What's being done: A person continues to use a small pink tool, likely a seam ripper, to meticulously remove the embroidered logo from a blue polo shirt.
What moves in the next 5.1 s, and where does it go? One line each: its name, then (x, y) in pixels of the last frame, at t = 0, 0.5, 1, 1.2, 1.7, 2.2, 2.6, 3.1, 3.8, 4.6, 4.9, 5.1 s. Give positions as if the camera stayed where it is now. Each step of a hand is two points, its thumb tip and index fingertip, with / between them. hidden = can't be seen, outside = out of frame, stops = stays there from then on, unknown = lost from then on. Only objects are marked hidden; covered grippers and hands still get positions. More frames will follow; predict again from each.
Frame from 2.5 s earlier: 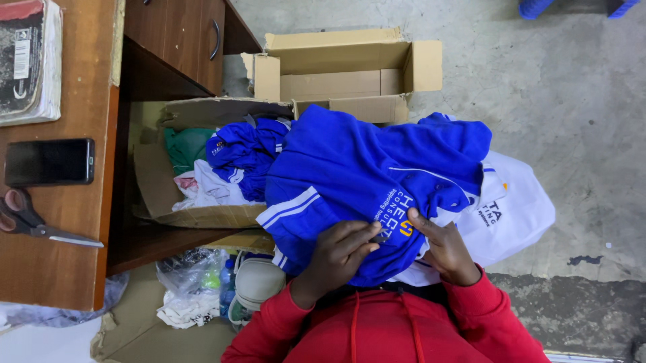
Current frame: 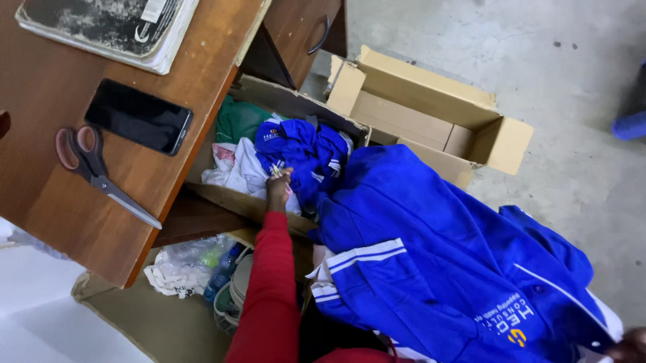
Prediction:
small thread snips: (277, 173) hidden hidden hidden hidden hidden hidden hidden hidden hidden hidden (480, 351)
blue polo shirt with embroidered logo: (444, 262) (555, 324) (581, 331) (592, 334) (620, 342) stops
blue polo shirt with embroidered logo: (306, 169) (398, 250) (464, 278) (466, 278) (462, 273) (467, 294) (487, 318) (476, 314) (469, 299) (468, 301) (469, 299) (474, 300)
left hand: (294, 172)/(296, 162) outside (344, 219)/(330, 198) (346, 239)/(348, 206) outside/(415, 352) outside outside outside (436, 297)/(430, 298) outside (472, 330)/(454, 269) (470, 362)/(492, 335)
right hand: (608, 334)/(601, 335) (420, 337)/(427, 304) (532, 321)/(521, 308) (538, 314)/(520, 289) (619, 287)/(612, 285) outside outside outside (512, 361)/(525, 310) (510, 331)/(512, 301) (516, 334)/(504, 306) (503, 342)/(504, 300)

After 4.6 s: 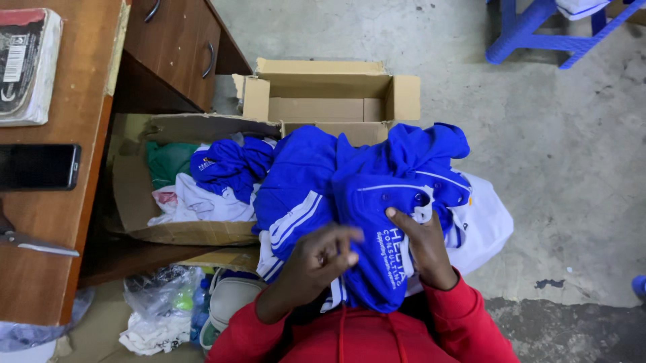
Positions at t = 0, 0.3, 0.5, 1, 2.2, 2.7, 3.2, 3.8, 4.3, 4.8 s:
left hand: (357, 262)/(364, 245) (368, 230)/(344, 190) (374, 255)/(373, 222) (367, 256)/(368, 230) (369, 251)/(375, 234) (368, 249)/(374, 232) (368, 263)/(366, 236) (374, 267)/(368, 245) stops
right hand: (389, 216)/(391, 196) (391, 215)/(385, 202) (389, 227)/(388, 200) (391, 220)/(392, 196) (393, 221)/(394, 201) (390, 224)/(393, 199) (402, 223)/(400, 198) (398, 252)/(405, 234) (400, 251)/(404, 234) (407, 232)/(403, 209)

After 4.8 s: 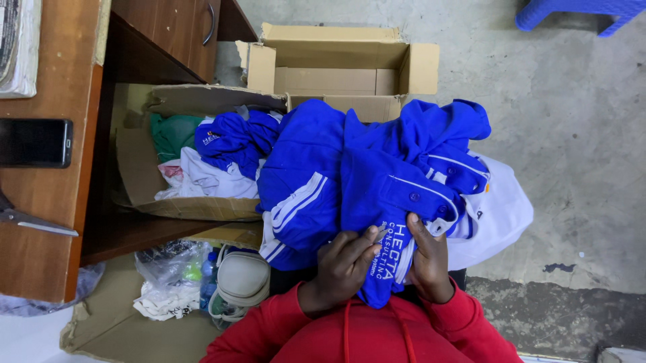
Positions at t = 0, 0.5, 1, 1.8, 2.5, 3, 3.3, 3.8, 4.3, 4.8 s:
right hand: (416, 219)/(412, 194) (418, 218)/(412, 196) (420, 219)/(415, 197) (419, 219)/(404, 207) (404, 221)/(406, 195) (404, 220)/(408, 194) (403, 220)/(405, 196) (402, 220)/(405, 198) (399, 219)/(401, 201) (400, 220)/(401, 205)

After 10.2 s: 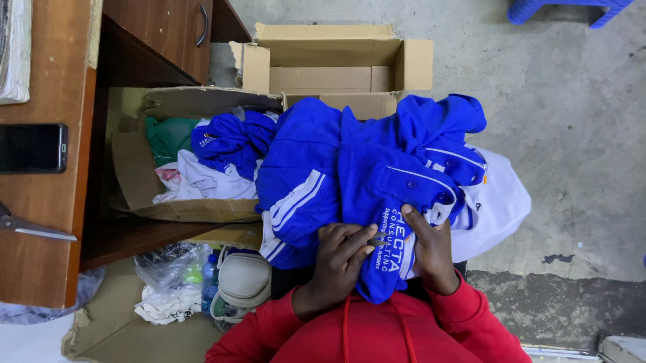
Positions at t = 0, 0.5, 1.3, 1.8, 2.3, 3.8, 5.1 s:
right hand: (408, 211)/(405, 194) (407, 211)/(404, 193) (404, 215)/(405, 194) (402, 212)/(407, 192) (400, 214)/(404, 195) (413, 233)/(403, 210) (396, 259)/(394, 233)

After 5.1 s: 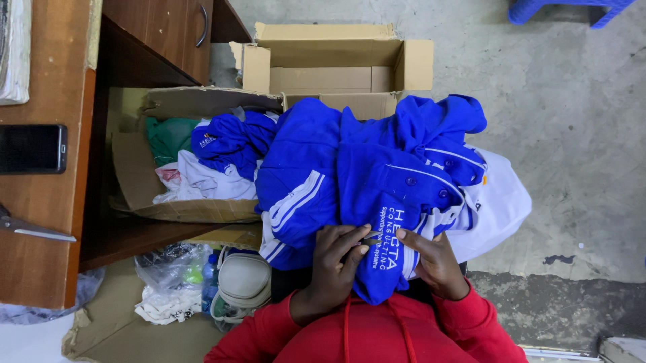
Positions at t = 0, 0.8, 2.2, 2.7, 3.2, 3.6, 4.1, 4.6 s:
right hand: (398, 259)/(397, 234) (402, 256)/(397, 237) (400, 234)/(400, 207) (397, 257)/(398, 237) (400, 253)/(395, 239) (402, 247)/(400, 231) (398, 234)/(398, 208) (401, 233)/(405, 201)

